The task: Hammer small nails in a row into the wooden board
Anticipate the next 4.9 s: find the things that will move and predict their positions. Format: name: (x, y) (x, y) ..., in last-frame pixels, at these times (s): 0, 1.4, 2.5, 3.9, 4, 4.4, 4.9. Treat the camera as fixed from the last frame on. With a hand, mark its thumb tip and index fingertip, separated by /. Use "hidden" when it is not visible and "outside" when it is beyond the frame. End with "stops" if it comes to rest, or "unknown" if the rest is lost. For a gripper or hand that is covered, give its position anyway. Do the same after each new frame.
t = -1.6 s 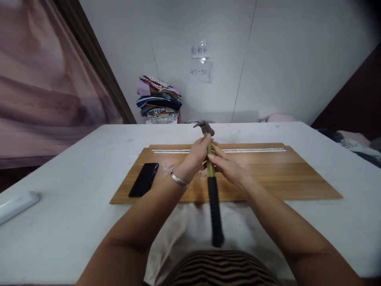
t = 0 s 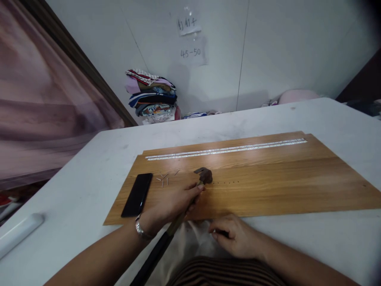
right hand: (215, 237)/(207, 237) (217, 231)/(209, 232) (217, 231)/(209, 231) (216, 228)/(209, 230) (217, 229)/(210, 231) (221, 229)/(212, 233) (230, 226)/(221, 238)

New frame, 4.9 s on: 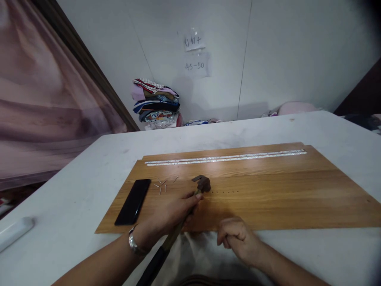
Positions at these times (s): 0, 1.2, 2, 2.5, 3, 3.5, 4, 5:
claw hammer with yellow and black handle: (169, 241) (171, 241) (209, 162) (235, 183) (241, 202) (259, 225) (255, 227) (254, 227)
left hand: (203, 196)/(201, 202) (203, 197)/(202, 203) (191, 120)/(196, 129) (210, 142)/(217, 154) unknown
right hand: (229, 240)/(220, 253) (217, 236)/(211, 241) (234, 199)/(225, 182) (224, 174)/(214, 169) (216, 183)/(215, 179) (229, 205)/(223, 200) (225, 210)/(217, 201) (224, 209)/(217, 200)

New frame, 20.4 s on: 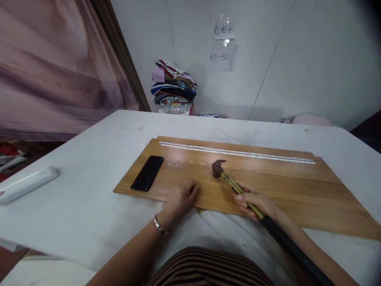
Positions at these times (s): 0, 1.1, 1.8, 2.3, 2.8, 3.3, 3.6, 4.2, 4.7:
right hand: (235, 197)/(227, 187) (236, 199)/(235, 196) stops

